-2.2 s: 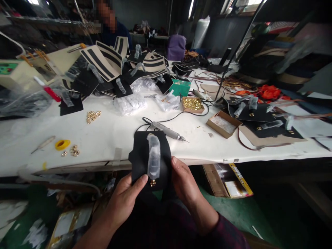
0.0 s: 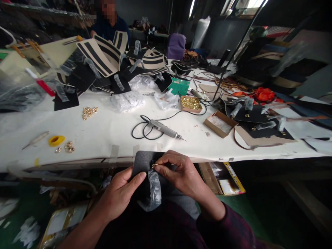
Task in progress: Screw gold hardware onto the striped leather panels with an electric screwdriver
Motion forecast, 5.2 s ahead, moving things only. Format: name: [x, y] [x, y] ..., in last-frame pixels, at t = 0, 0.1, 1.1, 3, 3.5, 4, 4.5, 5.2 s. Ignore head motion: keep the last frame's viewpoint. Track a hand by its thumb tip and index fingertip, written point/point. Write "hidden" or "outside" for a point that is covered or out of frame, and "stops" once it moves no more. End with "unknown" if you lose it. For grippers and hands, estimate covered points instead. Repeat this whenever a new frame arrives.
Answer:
black leather panel with gold clasps: [148, 167] [147, 167] [200, 151] [240, 107] stops
black leather panel with striped beige back: [119, 84] [119, 84] [119, 84] [119, 84] [120, 81] [114, 102] [78, 183] [65, 200]
left hand: [146, 173]/[151, 168] [146, 173]/[150, 167] [151, 150]/[150, 148] [149, 151]/[151, 153] unknown
right hand: [156, 166]/[155, 168] [156, 165]/[157, 164] [217, 157]/[210, 160] [123, 98]/[122, 94] [111, 80]/[114, 76] [105, 87]/[109, 84] [70, 166]/[67, 163] [70, 149]/[73, 149]

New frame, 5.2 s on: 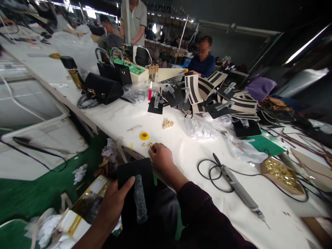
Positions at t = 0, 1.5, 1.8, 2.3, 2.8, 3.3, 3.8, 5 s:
black leather panel with striped beige back: [137, 194] [189, 191] [199, 200] [218, 215] [247, 239] outside outside outside
gold ring clasp: [150, 145] [189, 187] [199, 198] [218, 211] [220, 212] hidden hidden hidden
left hand: [136, 176]/[136, 174] [183, 193]/[177, 189] [190, 203]/[184, 195] [204, 221]/[198, 206] outside/[205, 210] [213, 231]/[226, 214] [214, 214]/[223, 204] [218, 216]/[221, 204]
right hand: [151, 150]/[152, 150] [191, 189]/[189, 189] [200, 200]/[198, 200] [219, 217]/[219, 219] outside/[227, 217] [239, 231]/[228, 218] [227, 212]/[219, 208] [225, 208]/[233, 212]

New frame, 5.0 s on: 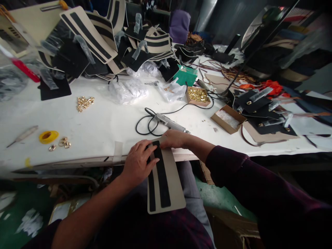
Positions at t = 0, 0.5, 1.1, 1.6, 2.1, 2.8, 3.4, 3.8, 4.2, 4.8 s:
small metal backing fastener: hidden hidden hidden hidden hidden [210, 128] [210, 143] [210, 154] [210, 157] [162, 149]
left hand: [157, 157]/[157, 147] [157, 157]/[158, 147] [157, 151]/[158, 146] stops
right hand: [161, 148]/[165, 147] [160, 148]/[161, 145] [161, 147]/[160, 144] [171, 143]/[170, 135] [213, 127]/[212, 126] [212, 127]/[211, 131] [210, 145]/[209, 143] [210, 156]/[209, 152] [210, 156]/[208, 157] [165, 150]/[163, 151]

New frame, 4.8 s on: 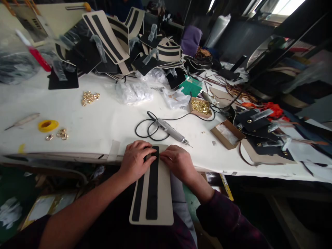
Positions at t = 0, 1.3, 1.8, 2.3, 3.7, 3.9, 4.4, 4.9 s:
gray corded electric screwdriver: [172, 131] [172, 131] [172, 131] [172, 131] [189, 118] [188, 124] [179, 126] [174, 128]
right hand: [162, 156]/[160, 157] [157, 153]/[159, 157] [157, 154]/[161, 154] [156, 155]/[161, 152] [178, 123]/[180, 123] [171, 123]/[176, 132] [157, 131]/[163, 141] [153, 133]/[159, 142]

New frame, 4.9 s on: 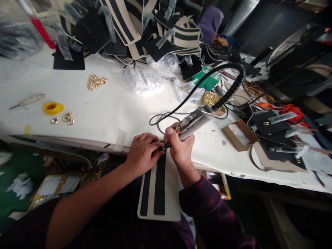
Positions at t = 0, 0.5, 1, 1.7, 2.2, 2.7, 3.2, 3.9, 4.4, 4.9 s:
black leather panel with striped beige back: [159, 182] [159, 182] [159, 182] [159, 181] [160, 179] [169, 180] [171, 183] [169, 190] [130, 188] [73, 190]
gray corded electric screwdriver: [191, 124] [187, 125] [188, 125] [185, 127] [179, 111] [182, 124] stops
left hand: [162, 151]/[164, 146] [162, 151]/[164, 145] [162, 152]/[163, 146] [161, 151]/[162, 146] [161, 151]/[164, 138] [162, 153]/[159, 146] [161, 169]/[152, 159] [141, 174]/[132, 144] [132, 180]/[134, 173] [65, 177]/[69, 165]
right hand: [167, 127]/[171, 138] [161, 133]/[168, 143] [164, 133]/[169, 143] [162, 132]/[168, 143] [180, 115]/[180, 116] [186, 149]/[185, 144] [189, 206]/[181, 189] [193, 188]/[187, 191] [131, 183]/[135, 188] [70, 126]/[72, 123]

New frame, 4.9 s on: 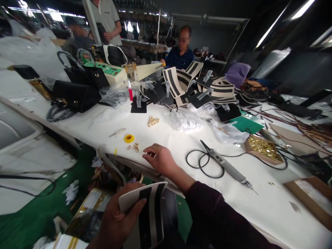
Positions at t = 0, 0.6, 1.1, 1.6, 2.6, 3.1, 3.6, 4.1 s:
black leather panel with striped beige back: [146, 213] [139, 202] [144, 209] [148, 210] [153, 210] outside outside outside
gold ring clasp: hidden hidden hidden [139, 148] [160, 169] [224, 242] outside outside
left hand: [142, 198]/[144, 188] [128, 200]/[137, 193] [136, 208]/[143, 203] [141, 208]/[147, 204] [144, 208]/[153, 202] [195, 237]/[208, 240] outside outside
right hand: [144, 155]/[144, 153] [138, 148]/[139, 147] [137, 149]/[140, 149] [138, 149]/[137, 146] [158, 171]/[160, 170] outside/[220, 243] outside outside

